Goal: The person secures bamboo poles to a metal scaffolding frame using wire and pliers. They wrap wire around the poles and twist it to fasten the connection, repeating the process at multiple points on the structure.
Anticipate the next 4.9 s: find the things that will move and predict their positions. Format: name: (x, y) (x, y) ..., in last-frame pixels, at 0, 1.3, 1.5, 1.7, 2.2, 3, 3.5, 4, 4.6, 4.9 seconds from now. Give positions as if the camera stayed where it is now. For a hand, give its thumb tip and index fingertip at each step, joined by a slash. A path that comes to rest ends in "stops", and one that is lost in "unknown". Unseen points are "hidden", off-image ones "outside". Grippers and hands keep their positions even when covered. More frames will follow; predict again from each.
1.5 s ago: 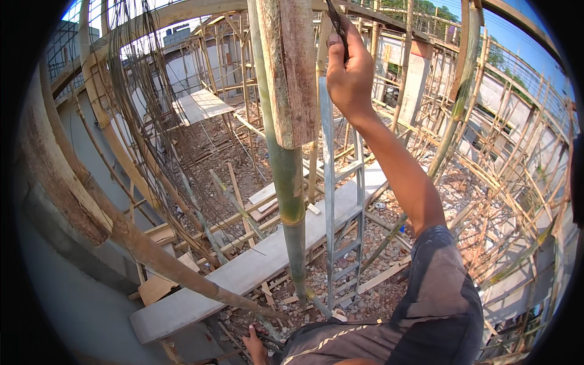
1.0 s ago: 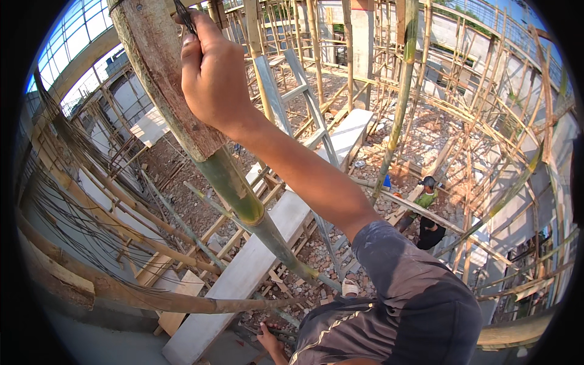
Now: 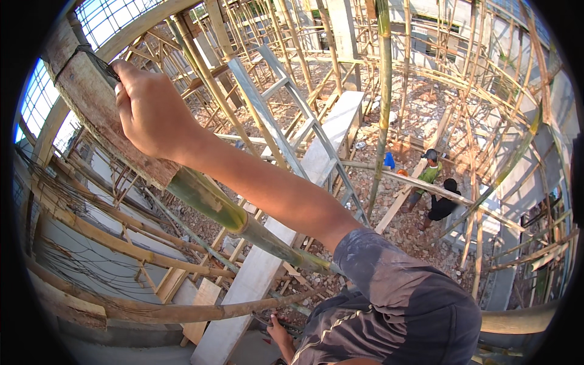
dark steel pliers: (267, 323) (277, 337) (275, 328) (273, 318) (277, 293) (276, 293) (300, 280) (344, 212) outside outside
twisted black wire tie: (103, 65) (113, 74) (122, 70) (130, 63) hidden hidden hidden (114, 42) stops
left hand: (271, 316)/(277, 314) (274, 330)/(281, 328) (275, 319)/(282, 318) (279, 311)/(285, 313) (298, 301)/(287, 291) (307, 335)/(268, 273) (273, 310)/(252, 290) (209, 339)/(205, 337) (212, 331)/(207, 330) (219, 325)/(214, 325)
right hand: (121, 90)/(121, 67) (150, 111)/(146, 88) (165, 107)/(157, 84) (184, 110)/(175, 70) (307, 250)/(306, 233) (293, 314)/(273, 278) (314, 292)/(293, 281) (342, 225)/(337, 190) (338, 7)/outside outside

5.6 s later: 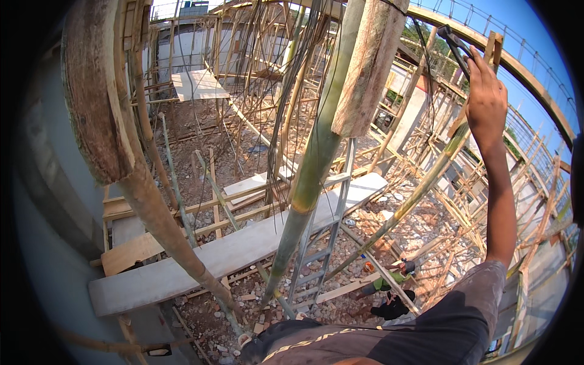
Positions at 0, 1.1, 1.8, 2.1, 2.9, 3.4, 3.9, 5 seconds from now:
dark steel pliers: (458, 51) (490, 67) (510, 157) (500, 167) (500, 165) (443, 221) (307, 289) (290, 291)
left hand: (239, 347)/(238, 349) (319, 302)/(327, 291) (401, 21)/outside (415, 24)/outside (415, 30)/outside (398, 222)/(390, 200) (313, 314)/(304, 291) (283, 310)/(275, 294)
right hand: (477, 82)/(471, 59) (497, 107)/(498, 76) (502, 187)/(510, 156) (494, 193)/(502, 164) (495, 196)/(501, 166) (434, 247)/(436, 217) (307, 296)/(303, 274) (283, 280)/(283, 283)

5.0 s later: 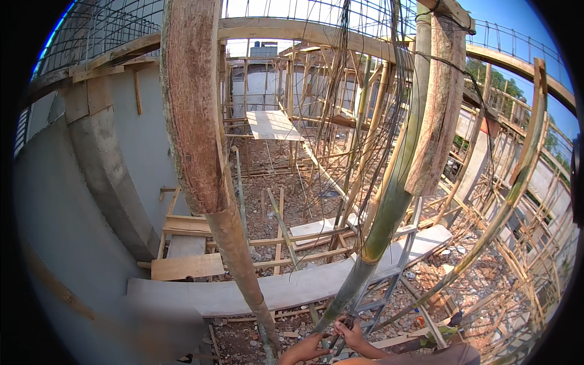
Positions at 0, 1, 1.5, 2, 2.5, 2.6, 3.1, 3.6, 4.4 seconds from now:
dark steel pliers: (339, 334) (341, 330) (344, 333) (340, 338) (327, 341) (325, 344) (377, 326) (373, 331) (362, 335)
bundle of long thin wires: (370, 82) (334, 78) (272, 45) (61, 201) outside outside (306, 353) (334, 352) (343, 339)
left hand: (327, 350)/(323, 335) outside unknown
right hand: (336, 323)/(334, 326) (332, 334)/(329, 333) (339, 335)/(334, 333) (334, 341)/(331, 337) (326, 347)/(321, 340) (324, 348)/(319, 341) (360, 331)/(355, 327) (361, 328)/(354, 329) (350, 336)/(344, 338)

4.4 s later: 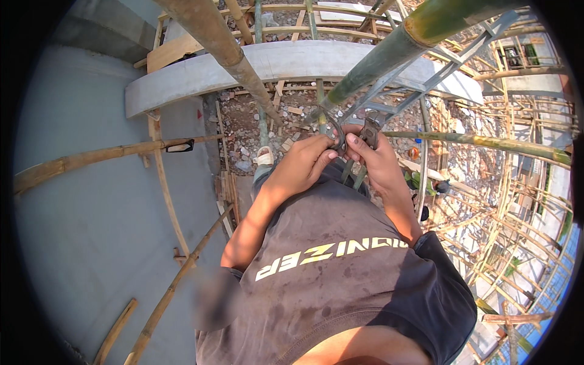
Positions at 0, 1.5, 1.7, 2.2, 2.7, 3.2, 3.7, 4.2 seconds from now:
dark steel pliers: (364, 144) (359, 145) (349, 147) (351, 153) (356, 151) (351, 154) stops
bundle of long thin wires: (338, 137) (316, 142) (315, 143) (318, 147) (319, 148) (318, 148) stops
left hand: (337, 158)/(334, 148) (329, 162)/(319, 158) (328, 163)/(318, 157) (327, 167)/(317, 161) (325, 168)/(323, 158) (322, 167)/(324, 158) (321, 165)/(320, 155) (323, 165)/(317, 159)
right hand: (347, 139)/(339, 137) (335, 147)/(332, 143) (330, 153)/(334, 151) (327, 165)/(332, 159) (331, 162)/(333, 157) (327, 159)/(330, 160) stops

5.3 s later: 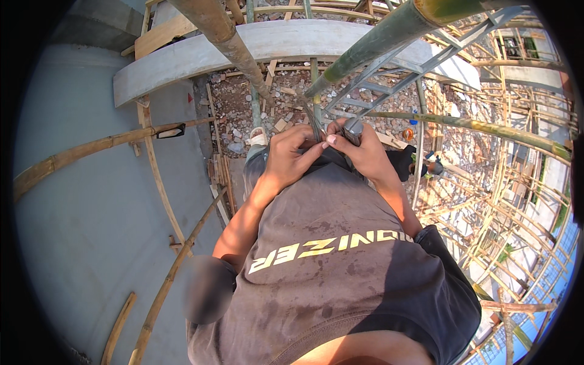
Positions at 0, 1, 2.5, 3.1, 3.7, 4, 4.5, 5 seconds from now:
dark steel pliers: (352, 131) (342, 132) (322, 133) (316, 143) (347, 155) (355, 163) (368, 170) (373, 180)
bundle of long thin wires: (317, 128) (320, 127) (293, 113) (278, 117) (287, 110) (292, 108) (289, 109) (287, 109)
left hand: (322, 144)/(318, 139) (320, 141)/(314, 135) (289, 113)/(299, 115) (276, 112)/(286, 111) (283, 111)/(285, 108) (289, 107)/(292, 106) (285, 111)/(288, 110) (280, 111)/(286, 111)
right hand: (329, 137)/(329, 138) (333, 133)/(329, 132) (311, 140)/(314, 132) (311, 148)/(309, 142) (337, 161)/(332, 153) (347, 168)/(342, 162) (357, 171)/(353, 171) (364, 180)/(358, 180)

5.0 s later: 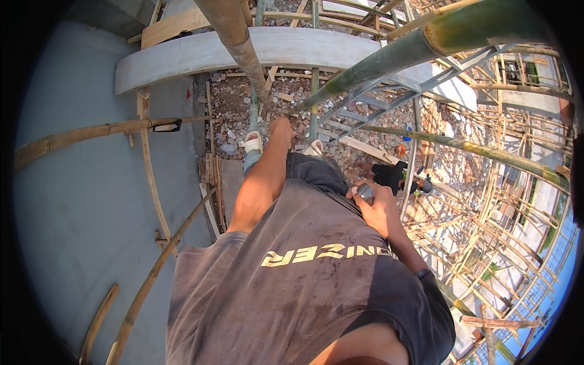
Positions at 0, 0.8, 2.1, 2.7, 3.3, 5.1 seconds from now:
dark steel pliers: (365, 193) (383, 175) (366, 211) (452, 214) (451, 185) hidden
bundle of long thin wires: (285, 117) (279, 110) (282, 125) (225, 139) (232, 152) hidden
left hand: (278, 118)/(284, 118) (271, 103)/(283, 108) (288, 143)/(283, 139) (218, 134)/(227, 136) (229, 143)/(232, 147) unknown
right hand: (356, 193)/(351, 193) (368, 179)/(369, 180) (367, 218)/(365, 208) (443, 200)/(437, 205) (450, 167)/(446, 172) (341, 106)/(340, 109)

